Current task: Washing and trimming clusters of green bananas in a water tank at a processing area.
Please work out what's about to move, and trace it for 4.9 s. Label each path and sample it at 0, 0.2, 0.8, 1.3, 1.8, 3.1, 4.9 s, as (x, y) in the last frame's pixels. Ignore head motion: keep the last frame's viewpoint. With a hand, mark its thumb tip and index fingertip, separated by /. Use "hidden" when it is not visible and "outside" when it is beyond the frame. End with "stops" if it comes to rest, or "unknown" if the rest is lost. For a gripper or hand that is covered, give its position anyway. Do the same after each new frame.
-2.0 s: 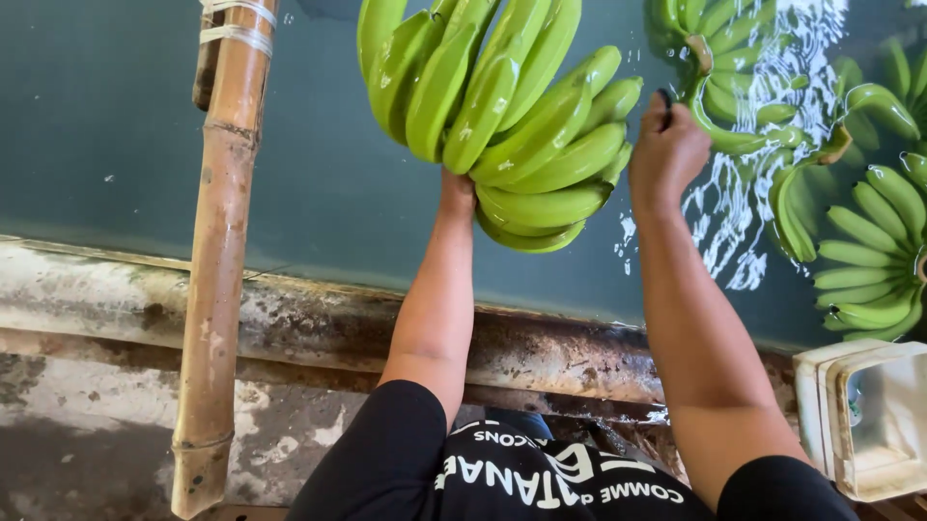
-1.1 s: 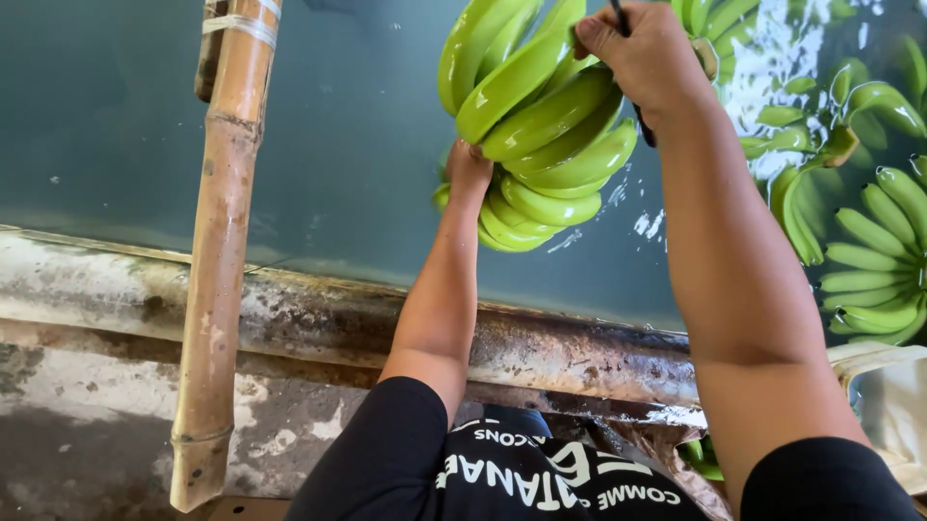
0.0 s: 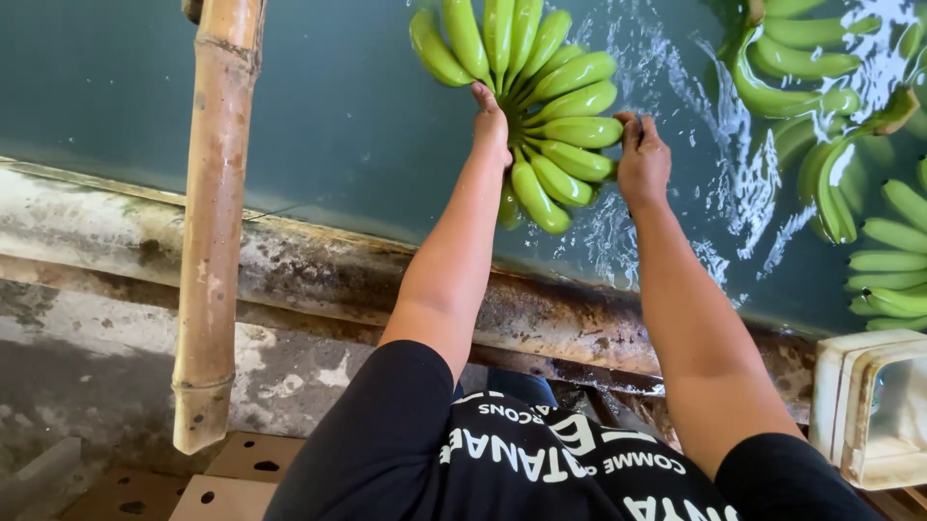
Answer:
large green banana cluster: (529, 109) (535, 105) (557, 93) (539, 115) (550, 111) (581, 108) (578, 122)
curved black knife: (634, 145) (621, 214) (679, 245) (692, 234) (651, 70) hidden hidden
left hand: (474, 82)/(504, 101) (536, 100)/(529, 88) (549, 128)/(557, 103) (504, 126)/(527, 149) (502, 119)/(507, 121) (537, 117)/(550, 135) (536, 110)/(544, 119)
right hand: (630, 121)/(621, 119) (620, 149)/(616, 148) (685, 187)/(684, 195) (713, 171)/(700, 170) (618, 92)/(647, 26) outside unknown

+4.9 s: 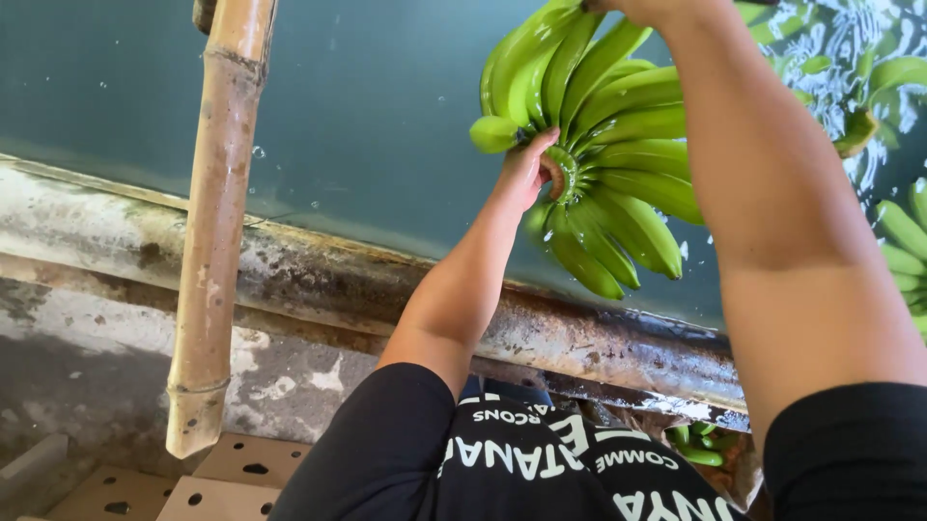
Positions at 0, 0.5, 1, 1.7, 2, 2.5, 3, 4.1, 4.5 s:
large green banana cluster: (594, 145) (579, 131) (590, 91) (590, 134) (588, 137) (568, 158) (564, 157) (575, 154) (584, 129)
curved black knife: hidden hidden (612, 175) (612, 159) (617, 159) (608, 143) (596, 124) (590, 131) (594, 118)
left hand: (554, 130)/(559, 138) (541, 128)/(524, 123) (449, 133)/(446, 126) (439, 108)/(482, 100) (451, 101)/(493, 89) (523, 128)/(475, 96) (506, 125)/(480, 98) (512, 128)/(486, 111) (501, 94)/(476, 79)

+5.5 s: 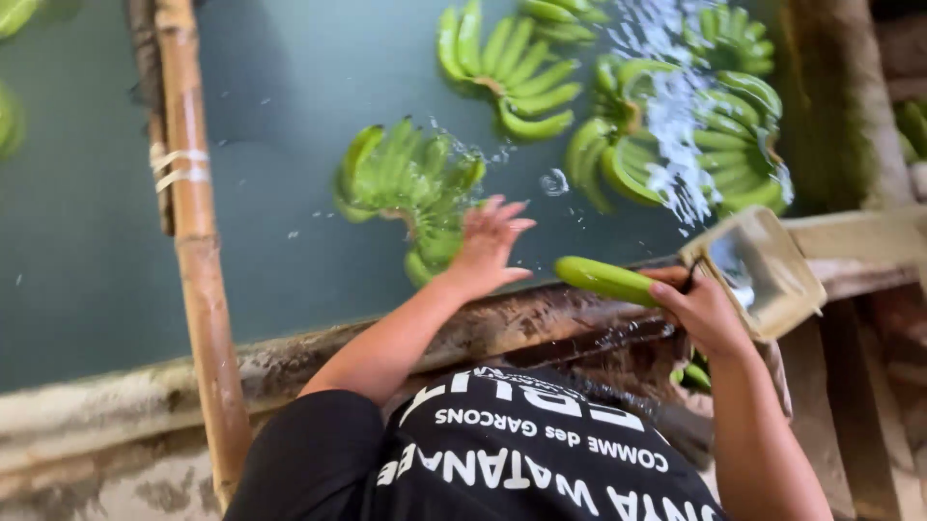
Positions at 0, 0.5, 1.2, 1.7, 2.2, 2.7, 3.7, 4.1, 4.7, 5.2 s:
large green banana cluster: (410, 188) (410, 188) (410, 188) (427, 211) (451, 211) (424, 211) (264, 251) (69, 270) stops
fan-shaped green banana cluster: (507, 72) (507, 72) (507, 72) (507, 72) (507, 72) (507, 72) (507, 72) (529, 79) (509, 136) (450, 177)
curved black knife: (691, 282) (696, 495) (647, 332) (643, 299) (643, 301) (641, 302) (638, 296) stops
single green banana: (608, 281) (689, 446) hidden hidden hidden hidden hidden hidden hidden hidden
left hand: (520, 278)/(522, 229) (454, 287)/(450, 270) (427, 261)/(433, 240) (426, 234)/(432, 231) (459, 230)/(451, 214) (388, 181)/(389, 202) (308, 190)/(291, 174) (517, 89)/(535, 67) (514, 144)/(505, 135) (409, 149)/(418, 166)
right hand: (649, 293)/(640, 283) (724, 446)/(716, 462) (640, 322)/(645, 319) (616, 282)/(618, 277) stops

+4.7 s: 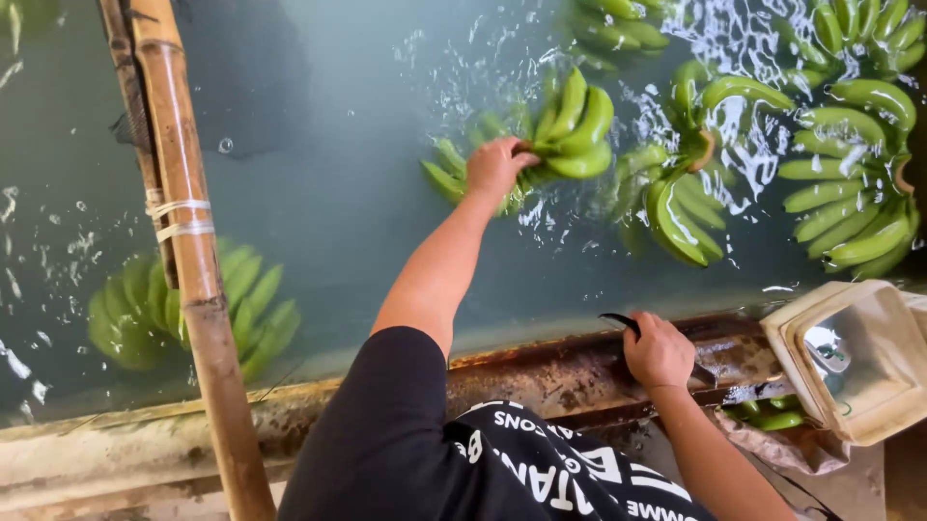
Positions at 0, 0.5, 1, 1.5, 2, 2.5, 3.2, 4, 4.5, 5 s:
fan-shaped green banana cluster: (529, 145) (463, 186) (457, 189) (458, 184) (458, 200) (453, 198) (439, 226) (457, 232) (359, 251) (179, 290)
curved black knife: (658, 346) (655, 349) (658, 352) (654, 354) (555, 252) (505, 237) (549, 244) (624, 364) (704, 342) (767, 324)
single green banana: hidden hidden hidden hidden hidden hidden hidden (590, 326) (828, 445) hidden
left hand: (531, 164)/(522, 151) (416, 164)/(429, 175) (384, 203)/(428, 177) (391, 190)/(439, 180) (462, 190)/(456, 208) (475, 198)/(462, 203) (421, 226)/(437, 224) (438, 245)/(421, 239) (346, 277)/(334, 262) (495, 169)/(498, 153)
right hand: (629, 328)/(634, 322) (629, 331)/(635, 325) (632, 331)/(636, 326) (628, 334)/(633, 327) (554, 258)/(552, 242) (502, 239)/(487, 217) (533, 220)/(532, 213) (595, 363)/(613, 356) (807, 461)/(820, 479) (743, 307)/(746, 302)

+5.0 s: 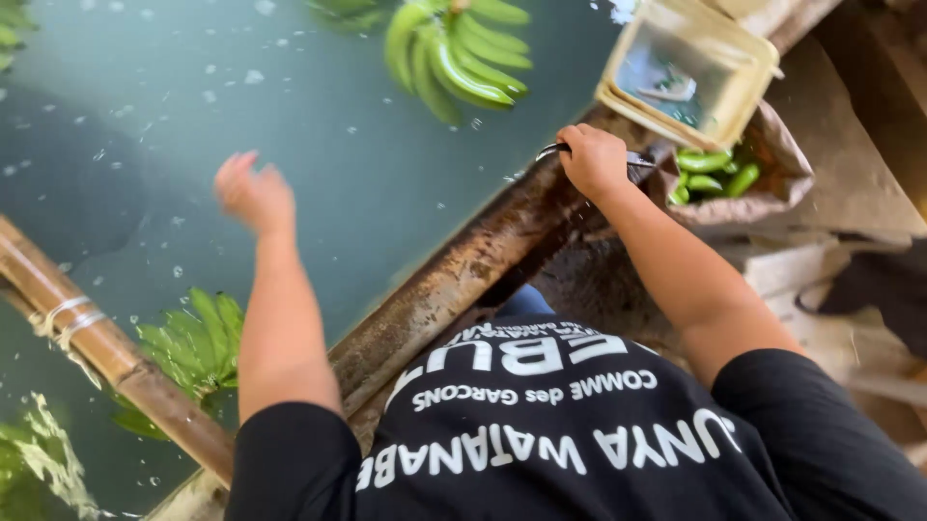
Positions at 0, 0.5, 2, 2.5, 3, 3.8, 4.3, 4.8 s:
curved green banana cluster: (456, 51) (476, 17) (366, 131) (350, 166) (330, 178) (305, 167) (329, 122) (332, 158)
curved black knife: (594, 153) (565, 136) (584, 130) (597, 122) (604, 119) stops
left hand: (266, 173)/(251, 160) (479, 30)/outside (380, 131)/(362, 129) (285, 165)/(319, 156) (266, 160)/(295, 145) (258, 167)/(277, 149) (297, 121)/(311, 134) (355, 173)/(365, 182)
right hand: (562, 151)/(563, 144) (549, 134)/(553, 126) (554, 119)/(559, 119) (566, 114)/(565, 113) (577, 113)/(575, 111) stops

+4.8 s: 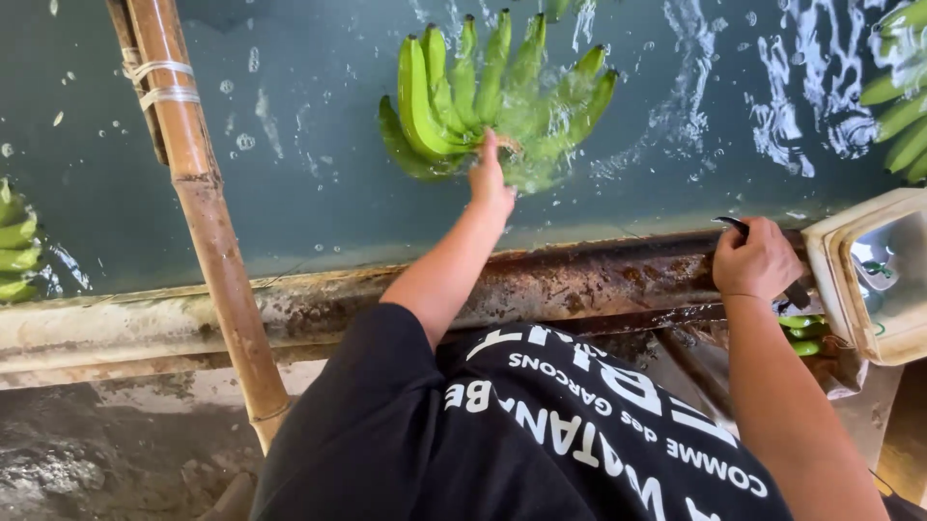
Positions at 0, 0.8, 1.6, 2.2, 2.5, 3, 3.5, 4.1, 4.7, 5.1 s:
curved green banana cluster: (492, 101) (483, 110) (493, 116) (464, 130) (484, 114) (494, 111) (475, 132) (500, 113) (483, 121) (492, 110)
curved black knife: (762, 258) (739, 223) (588, 157) (569, 135) (474, 138) (574, 128) hidden hidden (588, 78) (608, 131)
left hand: (508, 135)/(499, 144) (477, 144)/(477, 139) (482, 144)/(478, 129) (488, 143)/(481, 126) (491, 144)/(483, 125) (493, 144)/(488, 128) (499, 147)/(492, 127) (490, 146)/(488, 128) (482, 145)/(485, 130) (481, 142)/(483, 128)
right hand: (740, 232)/(743, 235) (725, 206)/(731, 208) (544, 137)/(540, 77) (520, 118)/(503, 89) (456, 147)/(408, 102) (517, 106)/(497, 51) (385, 118)/(415, 99) (455, 86)/(482, 54) (541, 105)/(563, 56) (552, 119)/(573, 76)

